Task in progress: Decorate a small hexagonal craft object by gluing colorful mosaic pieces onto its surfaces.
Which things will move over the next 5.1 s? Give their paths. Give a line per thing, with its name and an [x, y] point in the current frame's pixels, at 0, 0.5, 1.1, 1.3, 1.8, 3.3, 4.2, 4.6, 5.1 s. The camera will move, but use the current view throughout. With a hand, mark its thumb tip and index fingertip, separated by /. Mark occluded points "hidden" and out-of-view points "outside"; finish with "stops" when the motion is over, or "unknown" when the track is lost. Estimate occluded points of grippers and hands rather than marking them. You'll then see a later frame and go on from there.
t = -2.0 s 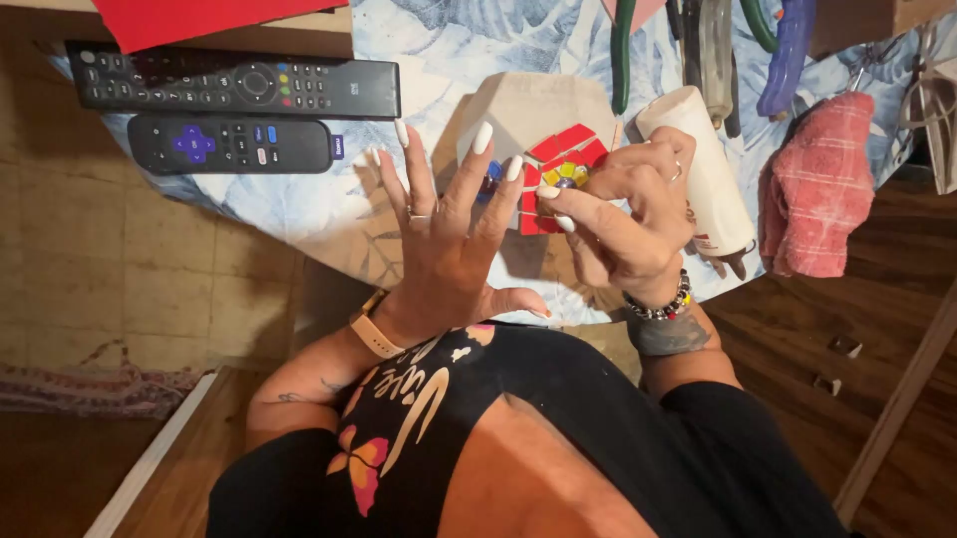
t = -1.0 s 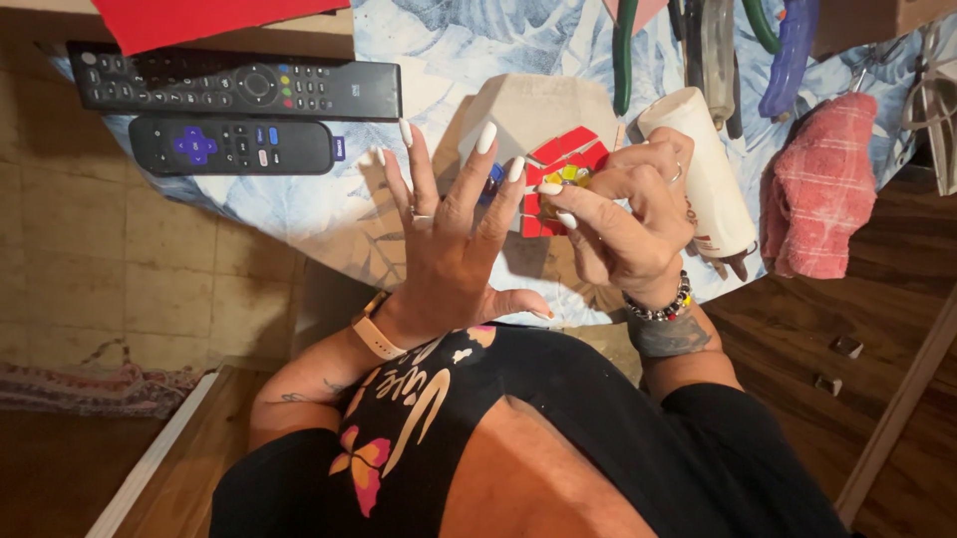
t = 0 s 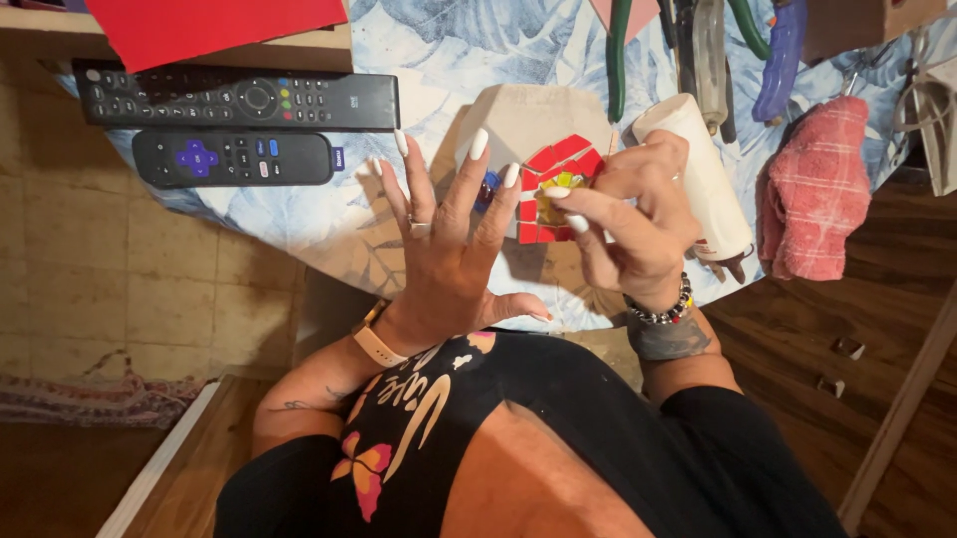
left hand: [547, 310]/[519, 179] [542, 318]/[521, 181] [543, 315]/[523, 181] [543, 315]/[523, 181] [544, 317]/[523, 181] [547, 318]/[524, 184] [529, 321]/[515, 214] [526, 320]/[506, 212] [516, 326]/[498, 213]
right hand: [567, 216]/[556, 195] [557, 219]/[535, 154] [545, 217]/[529, 154] [542, 217]/[526, 158] [546, 215]/[531, 158] [558, 220]/[535, 201] [570, 231]/[552, 218] [577, 223]/[557, 210] [583, 219]/[562, 207]

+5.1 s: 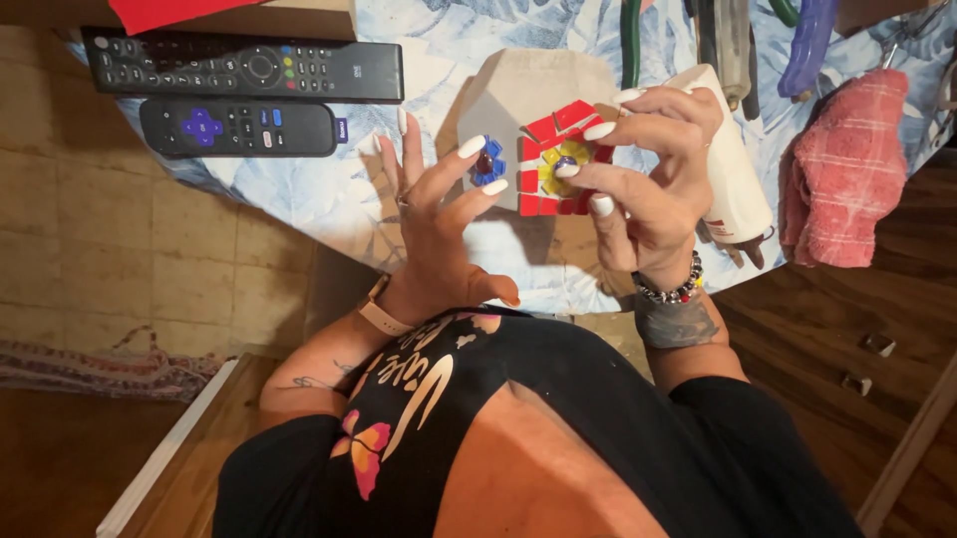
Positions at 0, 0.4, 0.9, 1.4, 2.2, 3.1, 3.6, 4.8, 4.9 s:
left hand: [516, 301]/[501, 188] [513, 299]/[496, 188] [517, 284]/[496, 177] [516, 280]/[496, 177] [502, 284]/[496, 182] [486, 285]/[494, 184] stops
right hand: [584, 191]/[563, 180] [673, 130]/[665, 116] [707, 101]/[727, 84] [703, 100]/[692, 89] [610, 121]/[580, 92] [599, 145]/[544, 129] [619, 113]/[596, 98] [582, 157]/[576, 149] [583, 161]/[577, 149]

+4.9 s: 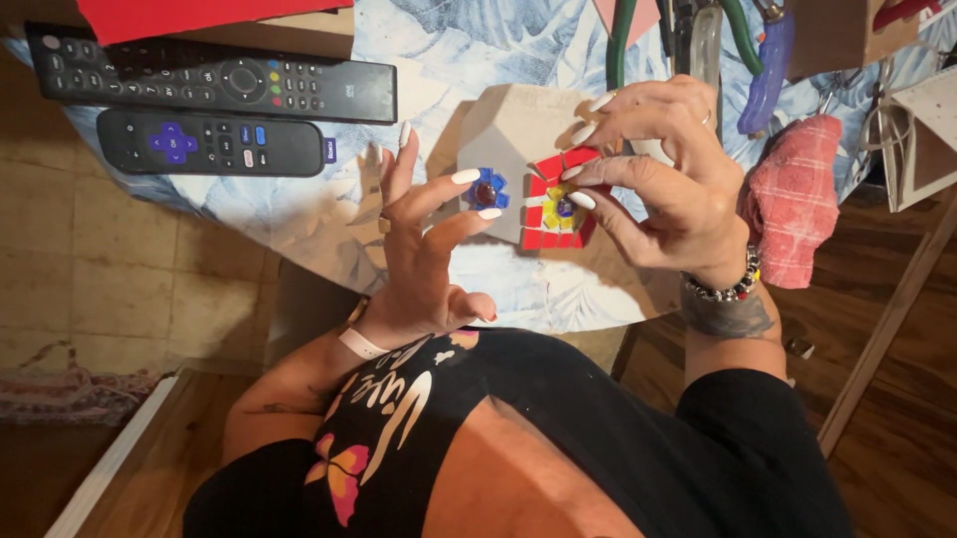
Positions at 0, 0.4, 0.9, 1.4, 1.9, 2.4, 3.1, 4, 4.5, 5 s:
left hand: [485, 315]/[490, 213] [484, 314]/[488, 215] [483, 312]/[489, 212] [484, 311]/[489, 216] [482, 311]/[488, 217] [479, 304]/[489, 216] [481, 305]/[489, 213] [482, 301]/[490, 214] [484, 298]/[486, 212] [509, 300]/[499, 185]
right hand: [579, 190]/[576, 179] [575, 191]/[581, 186] [565, 185]/[573, 175] [568, 187]/[577, 186] [571, 185]/[579, 192] [573, 187]/[574, 173] [571, 191]/[576, 185] [565, 174]/[577, 172] [664, 149]/[676, 146] [669, 117]/[679, 102]

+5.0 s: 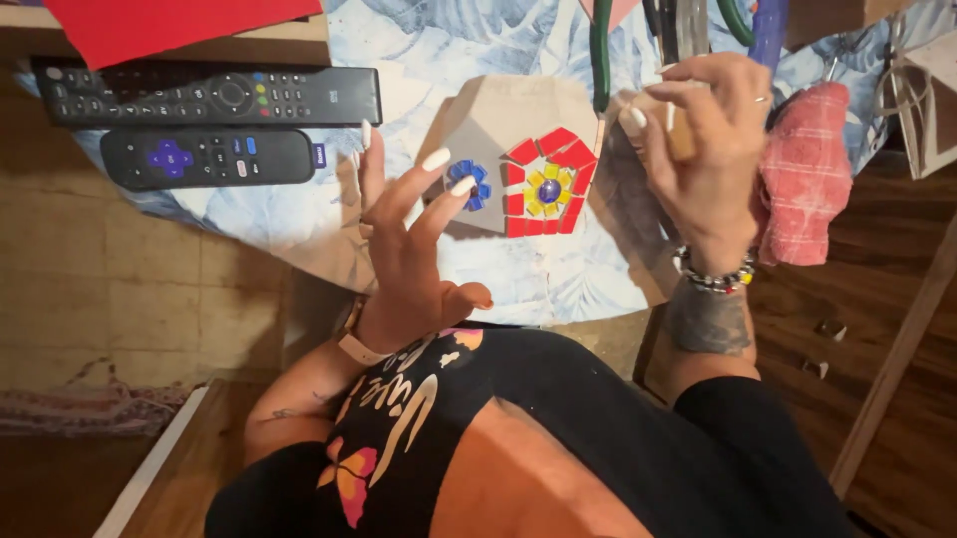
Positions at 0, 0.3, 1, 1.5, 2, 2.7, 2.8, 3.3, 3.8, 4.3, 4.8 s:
white silicone glue bottle: [667, 157] [667, 157] [667, 157] [667, 157] [667, 157] [667, 157] [667, 157] [667, 157] [704, 110] [836, 84] [927, 170]
small red mosaic tile: [523, 152] [523, 152] [523, 152] [523, 152] [512, 179] [533, 154] [559, 151] [577, 336] [592, 376] [599, 392] [594, 468]
left hand: [484, 304]/[472, 190] [509, 289]/[477, 163] [509, 304]/[499, 171] [511, 301]/[500, 169] [509, 305]/[493, 173] [485, 327]/[469, 195] [490, 319]/[470, 207] [564, 329]/[561, 300] [560, 354]/[569, 336] [556, 349]/[567, 346] [544, 391]/[558, 408]
right hand: [644, 109]/[653, 93] [576, 179]/[565, 145] [583, 159]/[562, 138] [570, 155]/[543, 146] [543, 189]/[535, 164] [544, 154]/[556, 159] [565, 156]/[580, 161] [590, 356]/[581, 350] [718, 174]/[792, 110] [807, 198]/[862, 126] outside

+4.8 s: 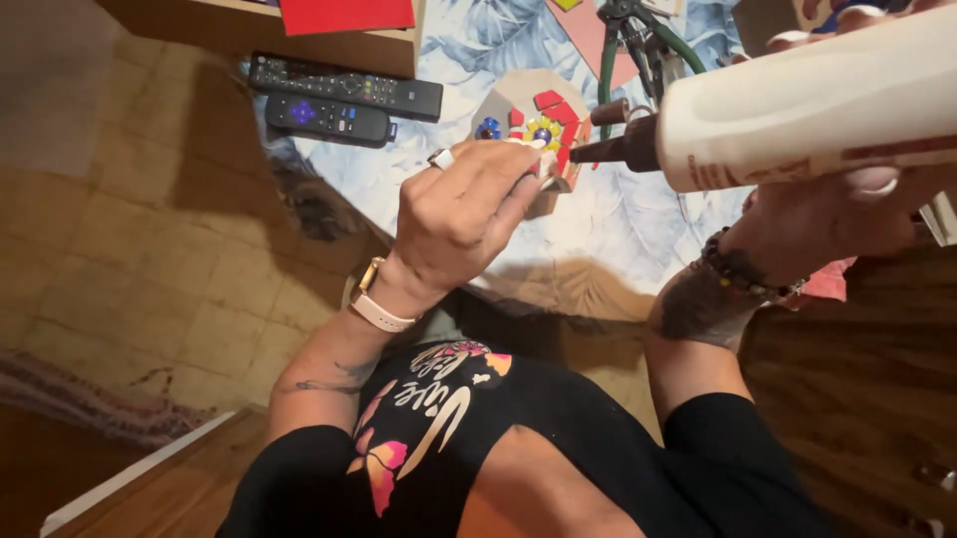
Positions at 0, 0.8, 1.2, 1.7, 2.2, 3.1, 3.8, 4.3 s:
white silicone glue bottle: [800, 114] [747, 123] [741, 129] [742, 135] [746, 123] [577, 50] stops
small red mosaic tile: [546, 158] [530, 169] [528, 176] [532, 177] [554, 202] [550, 163] [550, 121] [519, 102]
left hand: [526, 171]/[530, 152] [520, 178]/[521, 159] [519, 185]/[519, 169] [521, 185]/[520, 167] [539, 211]/[540, 195] [547, 175]/[555, 169] [506, 168]/[515, 148] [504, 173]/[497, 98]
right hand: [882, 174]/[930, 31] [838, 156]/[880, 98] [826, 153]/[879, 110] [831, 167]/[868, 120] [718, 141]/[750, 92] [566, 181]/[567, 168] [562, 131]/[558, 118] [531, 106]/[527, 93]

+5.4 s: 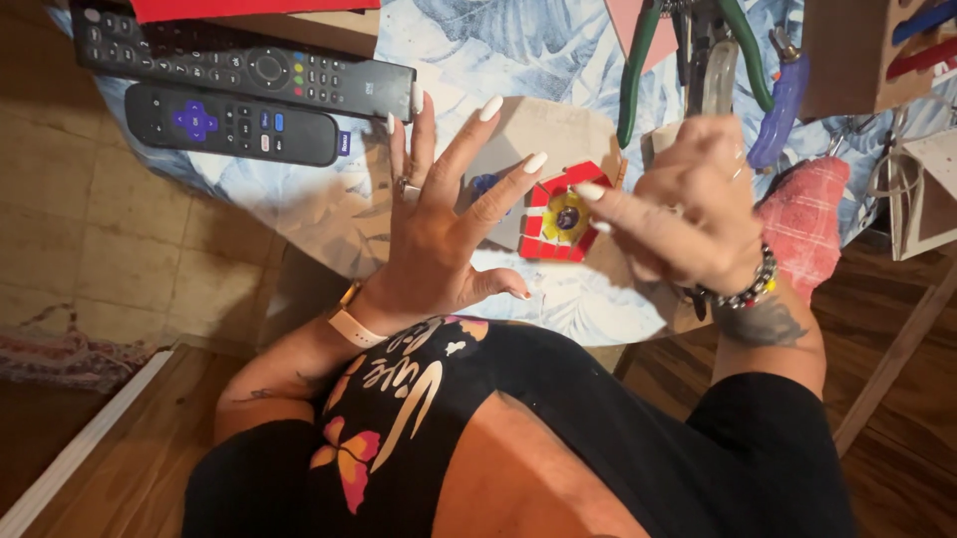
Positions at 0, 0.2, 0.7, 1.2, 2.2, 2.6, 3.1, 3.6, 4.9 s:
right hand: [593, 198]/[584, 192] [589, 192]/[562, 197] [591, 189]/[562, 202] [575, 205]/[554, 206] [579, 201]/[556, 206] [573, 209]/[554, 208] [581, 203]/[552, 207] [579, 202]/[549, 205] [569, 216]/[553, 217]

